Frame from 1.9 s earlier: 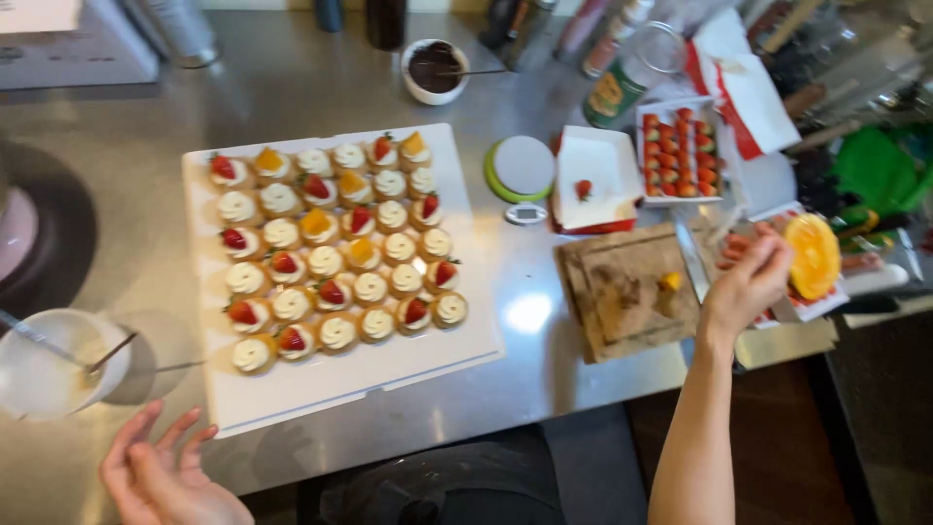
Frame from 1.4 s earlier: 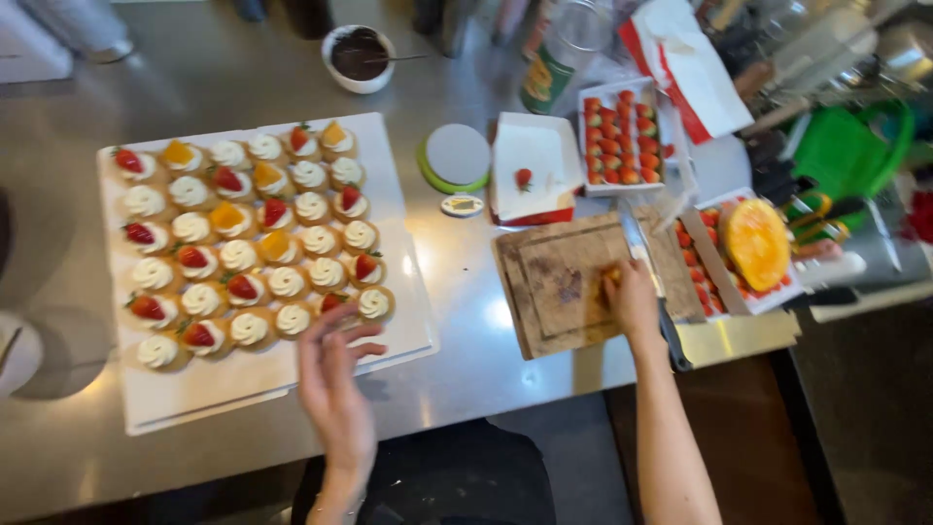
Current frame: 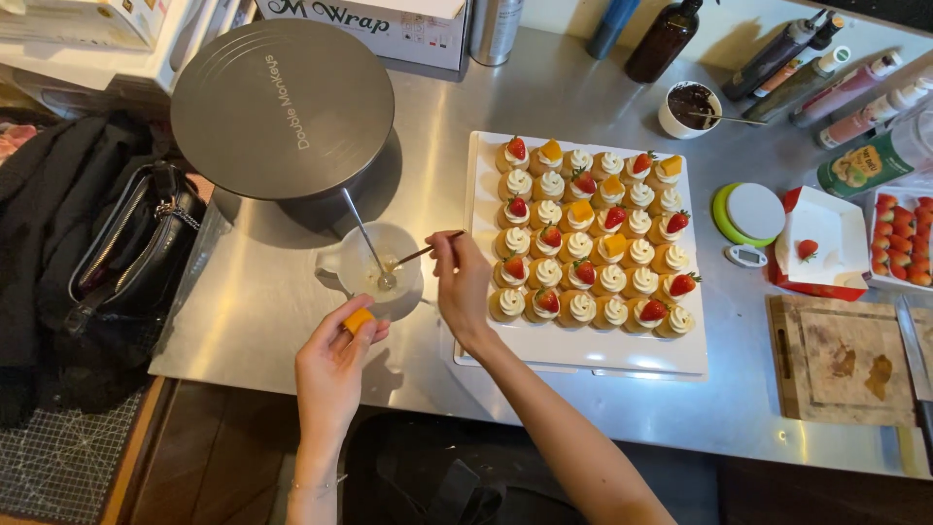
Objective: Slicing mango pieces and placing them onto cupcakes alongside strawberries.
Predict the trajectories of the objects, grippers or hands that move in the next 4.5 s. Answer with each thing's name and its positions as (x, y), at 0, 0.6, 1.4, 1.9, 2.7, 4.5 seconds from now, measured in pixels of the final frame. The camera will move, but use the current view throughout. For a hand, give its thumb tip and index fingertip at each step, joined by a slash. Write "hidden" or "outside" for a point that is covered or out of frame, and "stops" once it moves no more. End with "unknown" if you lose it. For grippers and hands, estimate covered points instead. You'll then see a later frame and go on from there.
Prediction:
small mango cube: (357, 321) (392, 281) (362, 272) (489, 273) (520, 232) hidden
thin brown glazing brush: (423, 251) (479, 221) (429, 247) (429, 247) (429, 247) hidden
left hand: (373, 327)/(368, 302) (405, 296)/(391, 253) (350, 283)/(358, 260) (491, 286)/(489, 260) (430, 284)/(435, 267) (735, 499)/(720, 469)
right hand: (444, 237)/(433, 244) (516, 180)/(496, 202) (425, 262)/(448, 290) (505, 284)/(500, 260) (525, 247)/(524, 229) outside

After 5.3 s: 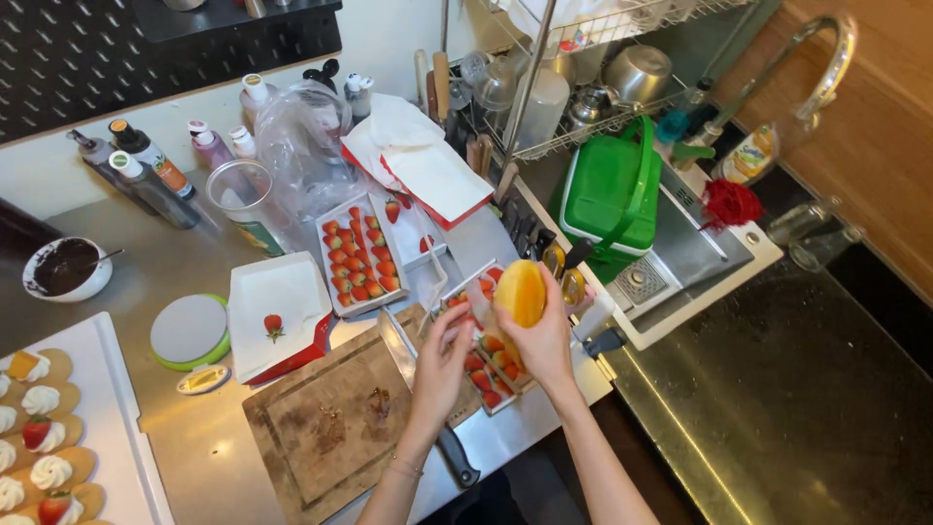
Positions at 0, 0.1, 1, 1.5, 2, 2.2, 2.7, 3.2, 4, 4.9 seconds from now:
mango half: (520, 293) (505, 311) (364, 420) (350, 466) (398, 447) (455, 475) outside outside outside (309, 480)
black-handled kitchen knife: (427, 401) (427, 401) (427, 401) (427, 401) (427, 401) (427, 401) (427, 401) (427, 401) (427, 401) (350, 477)
clear plastic wrap: (518, 293) (505, 309) (338, 436) (289, 509) (271, 502) outside outside outside hidden hidden
left hand: (470, 326)/(469, 307) (481, 315)/(476, 297) (306, 463)/(298, 455) (272, 503)/(327, 474) outside outside/(349, 519) outside outside outside (241, 464)/(305, 442)
right hand: (494, 311)/(540, 261) (490, 327)/(525, 267) (392, 382)/(371, 378) (372, 451)/(320, 425) (420, 439)/(380, 422) (489, 460)/(434, 435) outside outside outside outside/(388, 506)

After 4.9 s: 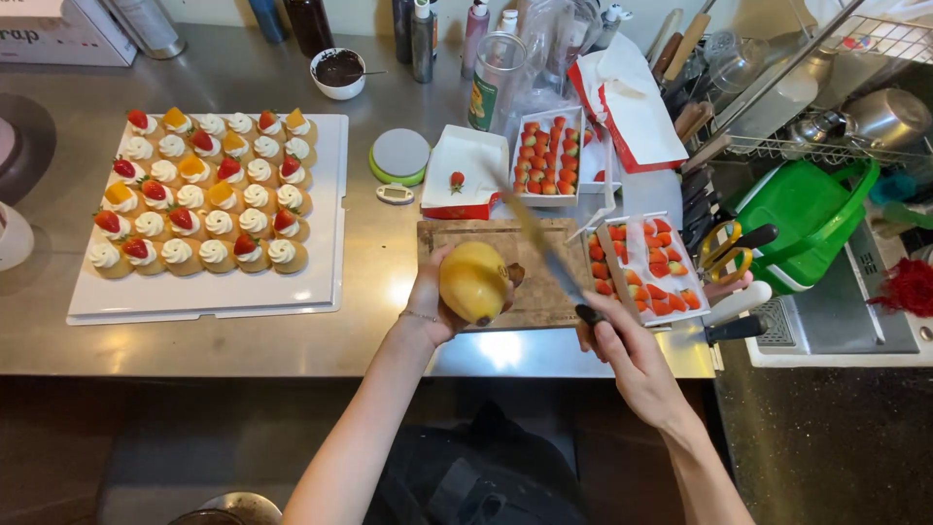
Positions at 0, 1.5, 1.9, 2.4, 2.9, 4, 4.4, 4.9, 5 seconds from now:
mango half: (474, 281) (489, 248) (485, 248) (482, 252) (506, 249) (525, 262) (521, 257) (550, 214) (561, 211)
black-handled kitchen knife: (554, 262) (537, 294) (536, 287) (533, 282) (468, 261) (572, 253) (593, 225) (632, 178) (626, 180)
left hand: (455, 232)/(486, 252) (456, 214)/(472, 187) (459, 212)/(474, 183) (449, 215)/(474, 189) (476, 210)/(491, 176) (499, 281)/(513, 236) (469, 346)/(482, 281) (522, 278)/(590, 175) (544, 275)/(600, 165)
right hand: (600, 324)/(571, 296) (593, 311)/(578, 255) (582, 305)/(573, 241) (582, 298)/(576, 234) (564, 290)/(559, 224) (619, 276)/(610, 213) (635, 249)/(639, 179) (717, 183)/(751, 114) (699, 183)/(735, 112)

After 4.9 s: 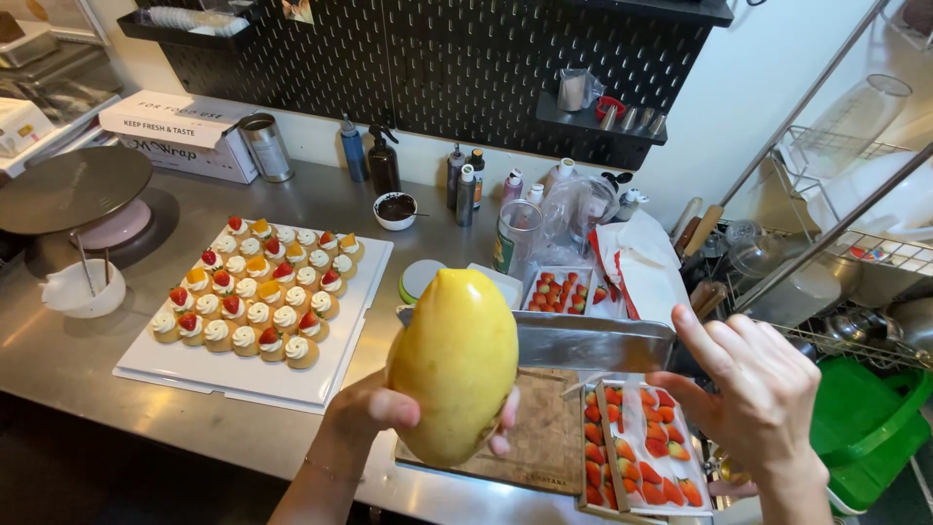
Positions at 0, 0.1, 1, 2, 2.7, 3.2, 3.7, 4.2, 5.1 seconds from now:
mango half: (453, 365) (467, 362) (478, 364) hidden (481, 385) (492, 371) (505, 381) (507, 384) (500, 389)
black-handled kitchen knife: (586, 343) (582, 342) outside hidden (527, 463) (558, 412) (544, 405) (525, 389) (535, 430)
flat mango slice: (467, 410) (469, 409) (491, 398) hidden hidden hidden hidden hidden hidden
left hand: (407, 416)/(504, 337) (433, 417)/(514, 330) (484, 403)/(460, 358) outside (477, 414)/(467, 394) (493, 394)/(471, 398) (496, 419)/(494, 365) (502, 418)/(495, 368) (497, 425)/(494, 371)
right hand: (646, 364)/(674, 308) (634, 361)/(662, 304) outside unknown

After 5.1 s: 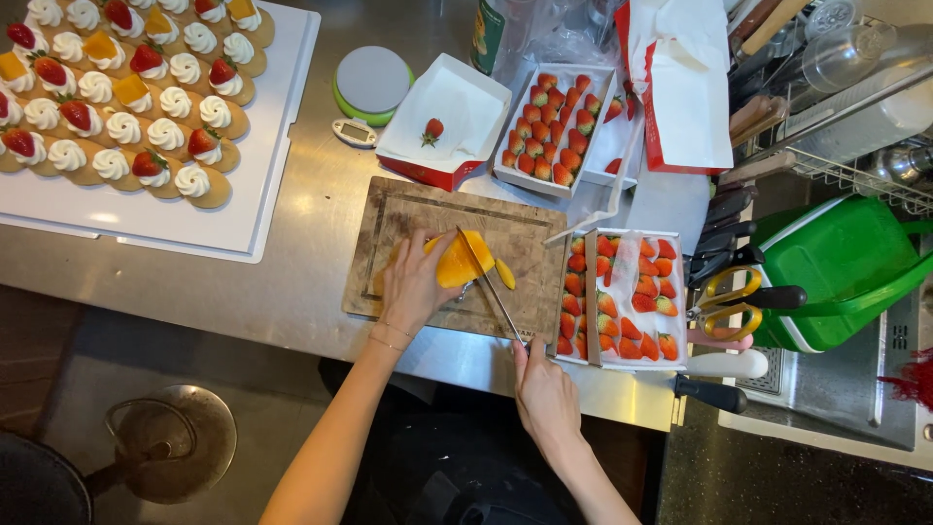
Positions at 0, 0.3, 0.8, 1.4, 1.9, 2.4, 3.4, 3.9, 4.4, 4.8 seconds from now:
mango half: (458, 260) (457, 259) (420, 215) (405, 220) stops
small mango cube: hidden hidden hidden hidden hidden hidden hidden hidden (464, 307) (447, 278)
black-handled kitchen knife: (499, 302) (485, 281) (493, 308) (569, 246) (453, 287) (457, 283) (428, 301) (435, 296) (484, 271) (495, 326)
piece of yellow mango peel: hidden hidden (477, 249) (488, 240) (482, 254) (494, 259) (477, 314) (479, 326) (502, 322) (505, 345)
left hand: (456, 290)/(454, 230) (456, 290)/(453, 231) (441, 244)/(421, 194) (506, 271)/(484, 212) (432, 226)/(456, 228) (449, 225)/(465, 227) (354, 236)/(468, 284) (413, 277)/(516, 253) (478, 327)/(475, 290) (455, 289)/(442, 264)
right hand: (515, 347)/(535, 354) (502, 321)/(512, 335) (509, 354)/(524, 364) (558, 313)/(549, 297) (505, 339)/(513, 286) (516, 332)/(526, 278) (517, 342)/(502, 278) (542, 342)/(518, 289) (535, 342)/(532, 314) (532, 372)/(519, 358)

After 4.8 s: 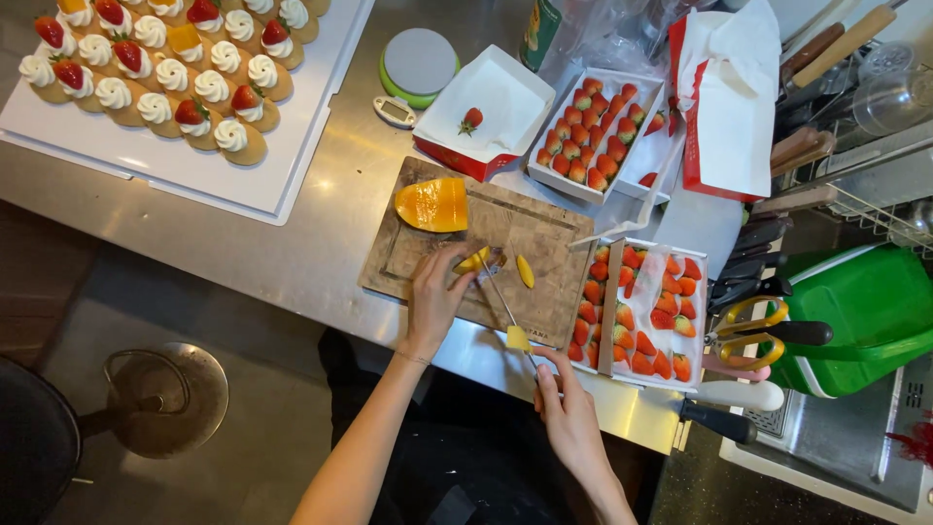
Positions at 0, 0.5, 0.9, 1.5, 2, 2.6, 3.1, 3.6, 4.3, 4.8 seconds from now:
small mango cube: (468, 264) (472, 263) (475, 263) (466, 291) (398, 232) outside outside outside outside outside
black-handled kitchen knife: (510, 318) (510, 311) (528, 351) (533, 234) (509, 218) stops
piece of yellow mango peel: (518, 338) (522, 337) (546, 374) (541, 249) hidden hidden hidden hidden hidden hidden
left hand: (474, 276)/(466, 249) (470, 274)/(473, 252) (479, 275)/(478, 249) (467, 297)/(474, 274) (402, 246)/(405, 227) outside outside outside outside outside
right hand: (542, 368)/(530, 353) (546, 365)/(532, 354) (567, 388)/(550, 384) (523, 296)/(532, 278) (491, 194)/(497, 180) outside outside outside outside outside

